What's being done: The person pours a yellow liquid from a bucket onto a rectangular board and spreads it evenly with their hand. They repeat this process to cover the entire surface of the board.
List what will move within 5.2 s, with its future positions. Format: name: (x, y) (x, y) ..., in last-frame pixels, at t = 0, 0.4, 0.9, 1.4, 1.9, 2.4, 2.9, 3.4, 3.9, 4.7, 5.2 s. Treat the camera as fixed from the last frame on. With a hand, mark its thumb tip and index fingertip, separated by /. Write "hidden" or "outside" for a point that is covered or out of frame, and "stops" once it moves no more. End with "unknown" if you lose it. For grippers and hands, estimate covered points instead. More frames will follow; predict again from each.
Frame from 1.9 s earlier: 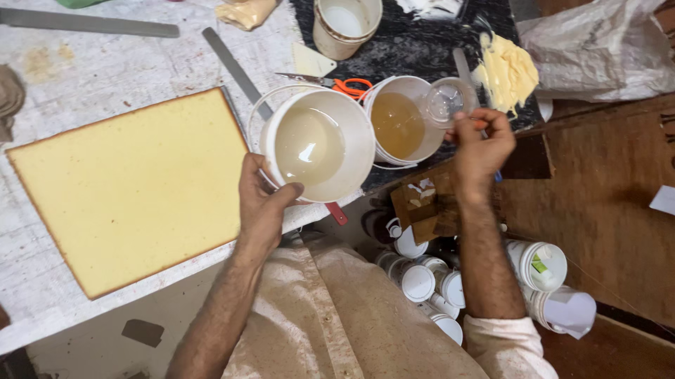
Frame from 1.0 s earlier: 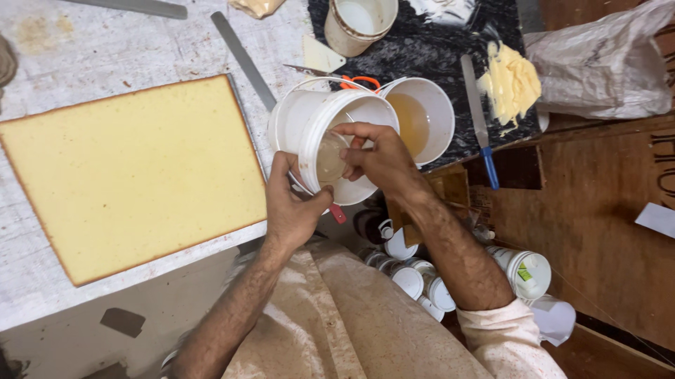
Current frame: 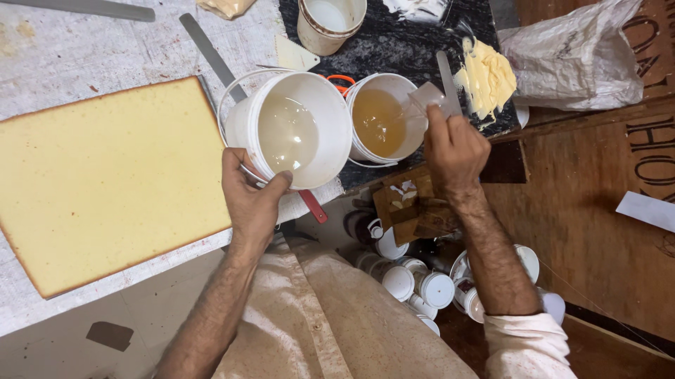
white bucket of clear syrup: (289, 130) (302, 137) (310, 144) (302, 125) (281, 130) (305, 141) (319, 149) (308, 131) (283, 129) (295, 150) (22, 110)
small clear plastic cup: (426, 104) (340, 119) (307, 154) (369, 122) (413, 110) (329, 132) (314, 165) (366, 137) (415, 109) (283, 165) outside
long knife with red handle: (238, 95) (238, 95) (238, 95) (238, 95) (238, 95) (238, 95) (238, 95) (238, 95) (238, 95) (238, 95) (218, 127)
left hand: (287, 172)/(259, 160) (297, 180)/(270, 165) (305, 186)/(281, 173) (303, 168)/(275, 158) (278, 173)/(249, 164) (297, 184)/(270, 170) (312, 199)/(289, 183) (309, 177)/(281, 163) (281, 176)/(253, 167) (272, 192)/(243, 185) outside
right hand: (438, 115)/(435, 105) (363, 134)/(356, 117) (296, 146)/(291, 134) (385, 124)/(379, 103) (432, 111)/(434, 104) (346, 153)/(340, 146) (305, 151)/(300, 142) (386, 140)/(382, 118) (437, 111)/(437, 95) (312, 169)/(304, 154) (214, 184)/(206, 161)

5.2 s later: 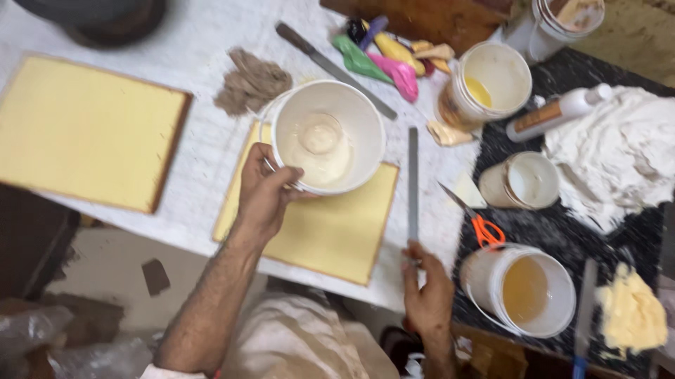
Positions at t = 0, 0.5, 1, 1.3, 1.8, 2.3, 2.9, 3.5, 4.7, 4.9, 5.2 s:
white bucket of clear syrup: (326, 138) outside (248, 8) outside stops
small clear plastic cup: (321, 134) outside outside outside stops
rectangular yellow sponge cake sheet: (311, 216) (305, 195) (303, 197) (303, 194) (307, 199) (326, 210) (316, 188) stops
white bottle with orange label: (557, 112) (557, 112) (557, 112) (557, 112) (557, 112) (557, 112) (557, 112) (557, 112) (576, 109) (579, 90) (556, 53)
left hand: (299, 169)/(283, 155) outside outside (258, 76)/(248, 58) (268, 82)/(258, 52) (400, 134)/(408, 112) (583, 147)/(593, 133) (419, 218)/(415, 203) (388, 224)/(387, 209) (365, 228)/(361, 213) (326, 225)/(319, 213)
right hand: (408, 264)/(413, 244) (328, 237)/(339, 216) (330, 228)/(342, 208) (328, 224)/(342, 201) (334, 229)/(347, 204) (378, 258)/(389, 240) (588, 358)/(594, 349) (608, 148)/(638, 126) (626, 90)/(638, 97) (619, 64)/(633, 71) (573, 30)/(592, 35)

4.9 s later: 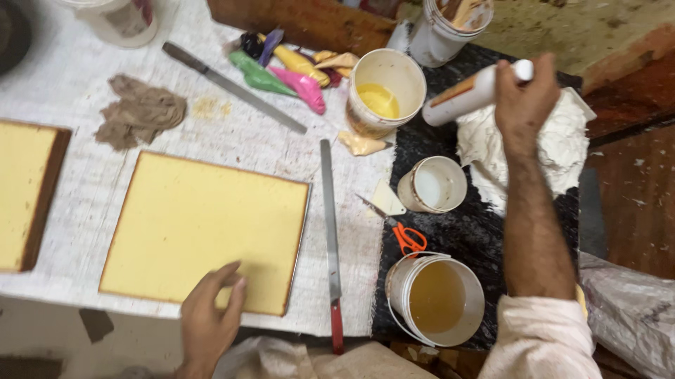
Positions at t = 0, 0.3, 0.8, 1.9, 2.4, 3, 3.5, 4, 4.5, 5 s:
long knife with red handle: (331, 246) (331, 246) (331, 246) (331, 246) (331, 246) (305, 231) (327, 265) (329, 279) (314, 275) (314, 275)
white bottle with orange label: (472, 94) (449, 54) (435, 48) (435, 48) (435, 48) hidden hidden hidden hidden hidden
dark brown flavouring bottle: hidden hidden outside outside hidden hidden (248, 125) (249, 165) (238, 156) (332, 265)
left hand: (239, 282)/(233, 266) (205, 279)/(196, 267) (166, 260)/(156, 242) outside outside (251, 3)/outside (227, 111)/(203, 80) (238, 169)/(214, 142) (256, 191)/(244, 146) (354, 315)/(355, 272)
right hand: (505, 64)/(519, 72) (460, 28)/(481, 32) (433, 53)/(472, 22) unknown

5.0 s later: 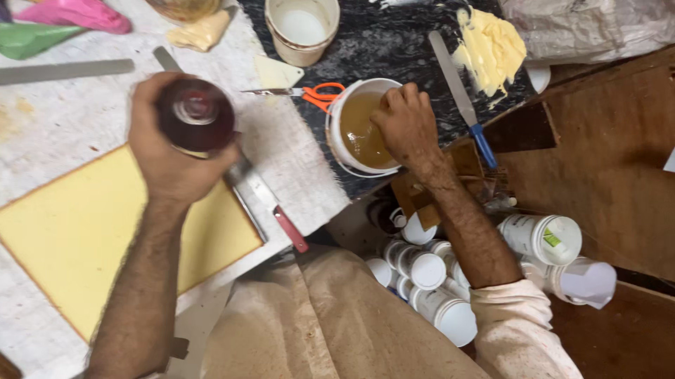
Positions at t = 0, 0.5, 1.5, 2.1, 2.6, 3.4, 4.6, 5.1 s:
small clear plastic cup: hidden (388, 111) (383, 120) (359, 121) (360, 114) (361, 103) (373, 102) (373, 104)
dark brown flavouring bottle: (196, 116) (309, 128) (318, 125) (274, 192) (269, 210) (277, 208) (291, 96) (298, 87)
left hand: (233, 134)/(176, 83) (320, 148)/(337, 95) (327, 138)/(343, 97) (297, 207)/(260, 169) (285, 227)/(255, 186) (290, 225)/(263, 183) (314, 102)/(337, 74) (321, 100)/(340, 69)
right hand: (378, 122)/(376, 116) (396, 122)/(396, 112) (390, 124)/(393, 112) (371, 133)/(356, 124) (362, 132)/(350, 120) (367, 118)/(355, 108) (389, 114)/(389, 99) (387, 109)/(386, 94)

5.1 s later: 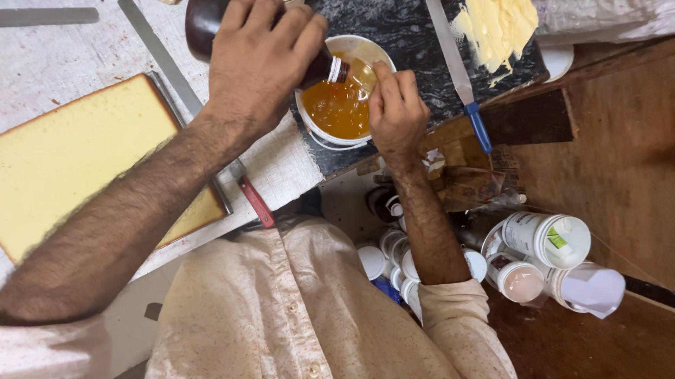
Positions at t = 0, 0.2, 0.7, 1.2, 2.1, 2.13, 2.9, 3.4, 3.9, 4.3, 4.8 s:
rectangular yellow sponge cake sheet: (90, 168) (90, 168) (90, 168) (90, 168) (90, 168) (90, 168) (90, 168) (107, 189) (112, 192) stops
dark brown flavouring bottle: (262, 44) (279, 75) (223, 137) (147, 134) outside outside outside hidden hidden hidden hidden
left hand: (290, 62)/(308, 22) (292, 106)/(291, 35) (238, 165)/(189, 110) (166, 156)/(97, 108) outside outside outside (46, 247)/(27, 244) (56, 249)/(32, 244) (56, 252)/(32, 245) (59, 247)/(35, 239)
right hand: (378, 81)/(377, 62) (366, 88)/(355, 71) (350, 102)/(337, 84) (355, 115)/(342, 91) (348, 113)/(343, 95) (349, 119)/(343, 102) (379, 106)/(372, 79) (372, 77)/(359, 53) (355, 108)/(345, 97) (348, 99)/(342, 92) (350, 112)/(338, 96)

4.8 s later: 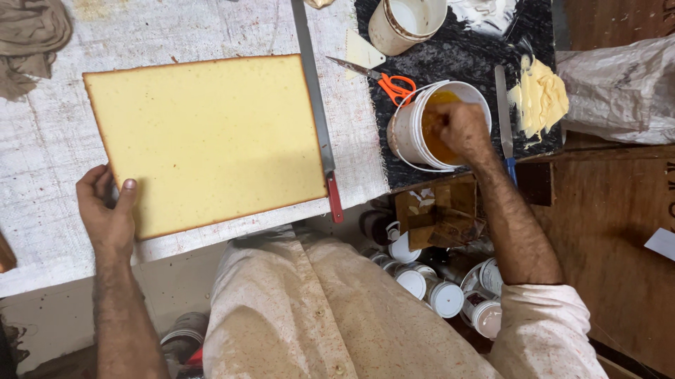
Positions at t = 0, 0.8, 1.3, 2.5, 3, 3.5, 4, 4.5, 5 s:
small clear plastic cup: hidden (468, 107) (498, 92) (302, 68) (458, 91) (449, 103) (439, 114) (428, 127) (428, 127)
rectangular yellow sponge cake sheet: (208, 144) (205, 135) (219, 130) (217, 123) (220, 129) (221, 124) (218, 127) (243, 124) (217, 128)
left hand: (132, 182)/(103, 168) (133, 180)/(102, 160) (156, 180)/(120, 154) (171, 171)/(121, 148) (171, 160)/(107, 146) (153, 153)/(131, 146) (154, 158)/(111, 137) (170, 165)/(126, 133) (143, 156)/(98, 133)
right hand: (442, 126)/(434, 111) (481, 118)/(478, 98) (517, 109)/(511, 94) (324, 69)/(314, 50) (465, 104)/(475, 90) (458, 115)/(467, 103) (377, 135)/(376, 114) (268, 165)/(267, 135) (323, 166)/(318, 148)

